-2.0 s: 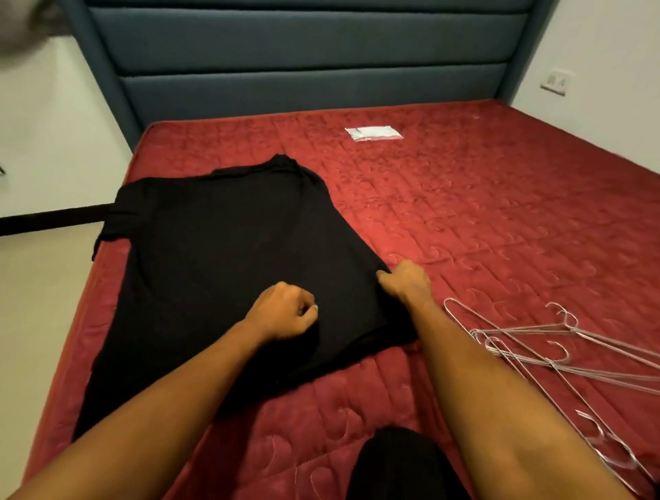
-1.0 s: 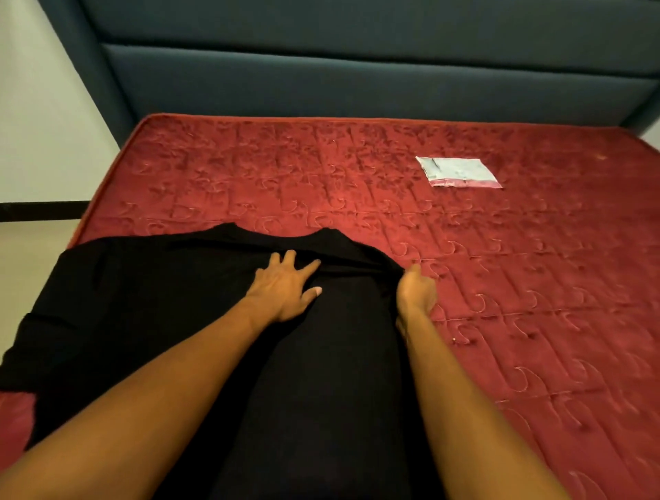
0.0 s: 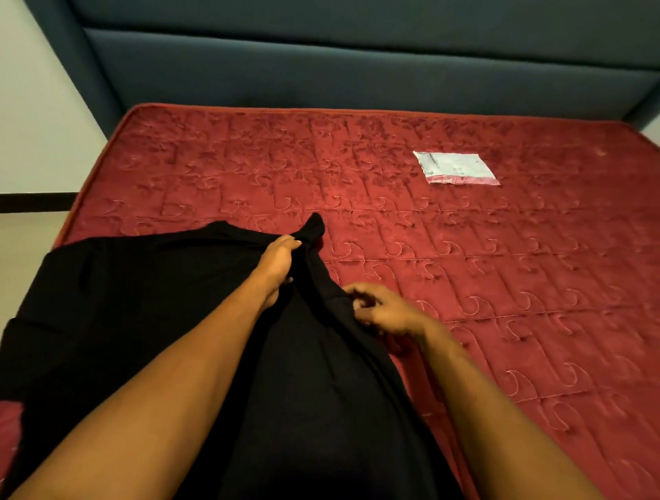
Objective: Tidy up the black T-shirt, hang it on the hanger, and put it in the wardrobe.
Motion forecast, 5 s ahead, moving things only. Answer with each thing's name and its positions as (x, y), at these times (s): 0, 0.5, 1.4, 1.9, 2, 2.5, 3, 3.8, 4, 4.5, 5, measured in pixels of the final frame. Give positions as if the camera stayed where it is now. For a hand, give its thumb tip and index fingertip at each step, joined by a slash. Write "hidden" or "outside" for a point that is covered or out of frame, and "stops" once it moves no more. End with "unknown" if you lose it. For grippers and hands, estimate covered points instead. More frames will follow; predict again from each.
black T-shirt: (263, 361) (269, 365) (267, 372) (284, 376) (285, 378) (296, 362) (307, 366) (313, 362) (302, 342) (294, 331) (309, 316)
left hand: (297, 244)/(302, 251) (310, 247)/(309, 253) (333, 287)/(332, 265) (340, 290)/(334, 264) (347, 290)/(339, 263) (346, 265)/(349, 232) (396, 266)/(381, 237) (370, 275)/(359, 257) (342, 235)/(338, 219) (327, 220)/(330, 206) (446, 298)/(444, 268)
right hand: (356, 315)/(340, 305) (354, 317)/(355, 321) (384, 368)/(410, 336) (500, 281)/(488, 306) (481, 287)/(479, 313) (505, 289)/(506, 299) (529, 277)/(517, 295) (501, 314)/(515, 299) (471, 267)/(484, 239) (448, 260)/(442, 246) (526, 280)/(522, 285)

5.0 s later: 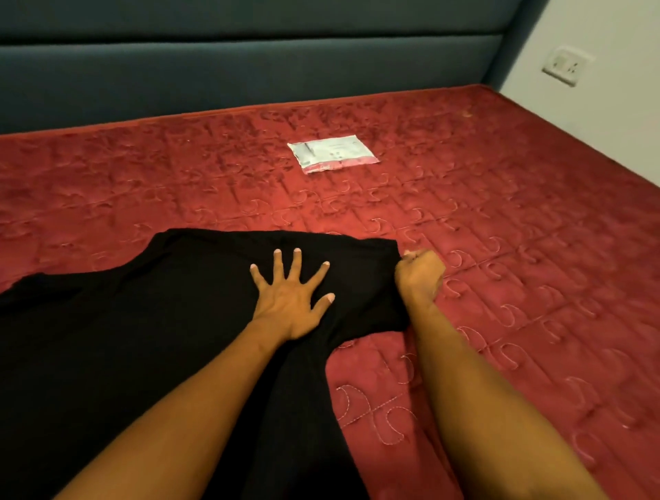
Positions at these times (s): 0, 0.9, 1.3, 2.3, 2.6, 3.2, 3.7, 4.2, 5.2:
black T-shirt: (175, 361) (124, 479) outside outside outside hidden outside (186, 445) outside
left hand: (331, 294)/(325, 261) (282, 425)/(280, 386) outside outside unknown
right hand: (408, 252)/(407, 258) (325, 412)/(343, 420) outside outside outside unknown

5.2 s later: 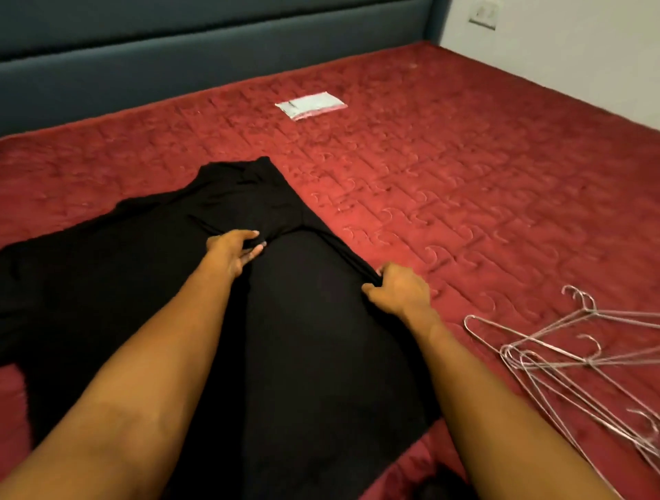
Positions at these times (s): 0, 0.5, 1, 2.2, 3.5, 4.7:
black T-shirt: (242, 320) (197, 343) (163, 372) (209, 355) (163, 271) (175, 279)
left hand: (258, 237)/(249, 235) (174, 230)/(158, 217) (267, 316)/(273, 325) (223, 303)/(223, 311) (157, 224)/(142, 224) (153, 133)/(165, 144)
right hand: (366, 286)/(384, 280) (332, 373)/(333, 333) (363, 425)/(368, 383) (304, 291)/(314, 289) (230, 170)/(237, 166) (261, 211)/(260, 216)

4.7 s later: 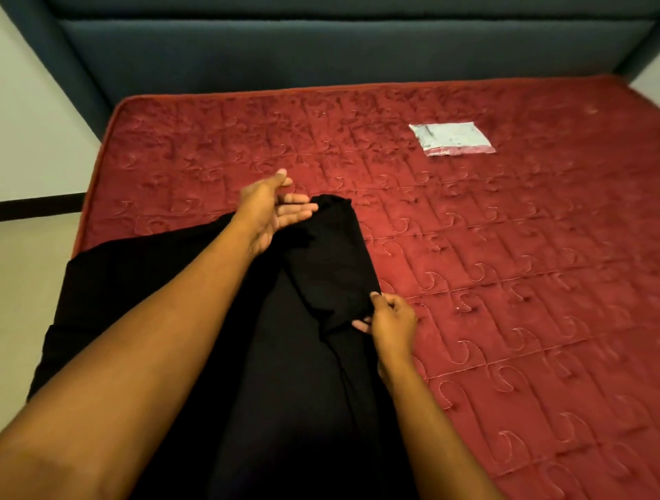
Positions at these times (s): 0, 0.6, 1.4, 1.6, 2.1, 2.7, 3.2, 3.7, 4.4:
black T-shirt: (258, 350) (264, 333) (276, 326) (262, 327) (266, 348) (212, 391) (228, 360) (224, 339) (259, 392)
left hand: (286, 174)/(294, 186) (274, 242)/(285, 234) (292, 212)/(299, 210) (278, 228)/(273, 246) (303, 253)/(295, 237) (104, 334)/(83, 314) (25, 365)/(72, 390) (71, 287)/(57, 271) (153, 401)/(121, 370)
right hand: (372, 294)/(369, 299) (373, 292)/(379, 286) (380, 293)/(395, 286) (333, 308)/(343, 294) (334, 305)/(349, 268) (195, 327)/(195, 305) (101, 385)/(81, 358) (171, 288)/(166, 291) (201, 299)/(239, 294)

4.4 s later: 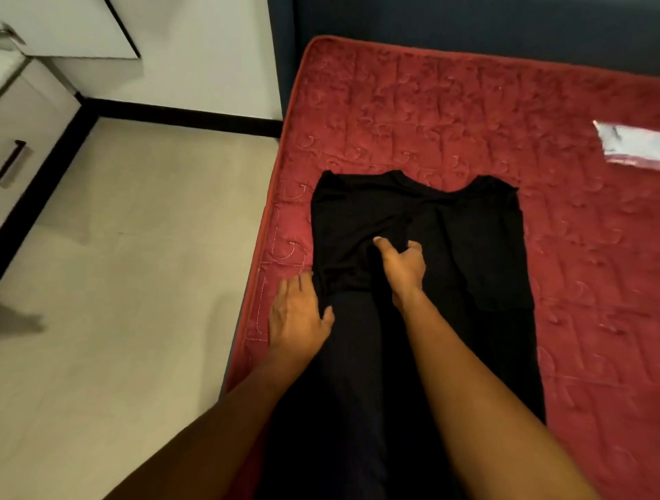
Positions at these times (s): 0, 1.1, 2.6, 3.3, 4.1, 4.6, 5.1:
black T-shirt: (407, 330) (432, 459) outside (421, 378) (419, 309) (428, 301) (438, 290)
left hand: (329, 306)/(309, 275) (316, 488)/(296, 460) outside (333, 311)/(328, 288) (355, 171)/(357, 165) (353, 198)/(362, 188) (356, 198)/(348, 192)
right hand: (375, 239)/(396, 244) (329, 403)/(346, 399) outside (423, 310)/(425, 314) (442, 210)/(444, 229) (444, 237)/(445, 239) (378, 252)/(380, 231)

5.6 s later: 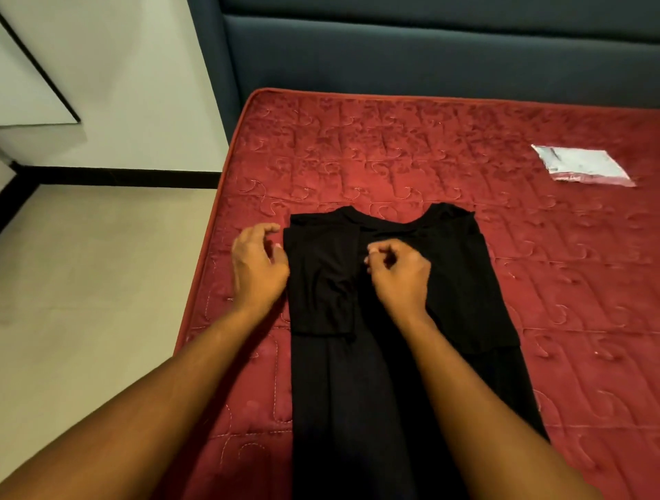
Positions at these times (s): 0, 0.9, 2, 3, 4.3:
black T-shirt: (392, 345) (387, 350) outside outside outside
left hand: (279, 246)/(280, 230) (324, 308)/(330, 294) outside outside outside
right hand: (373, 254)/(368, 253) (365, 243)/(375, 242) outside/(365, 497) outside outside

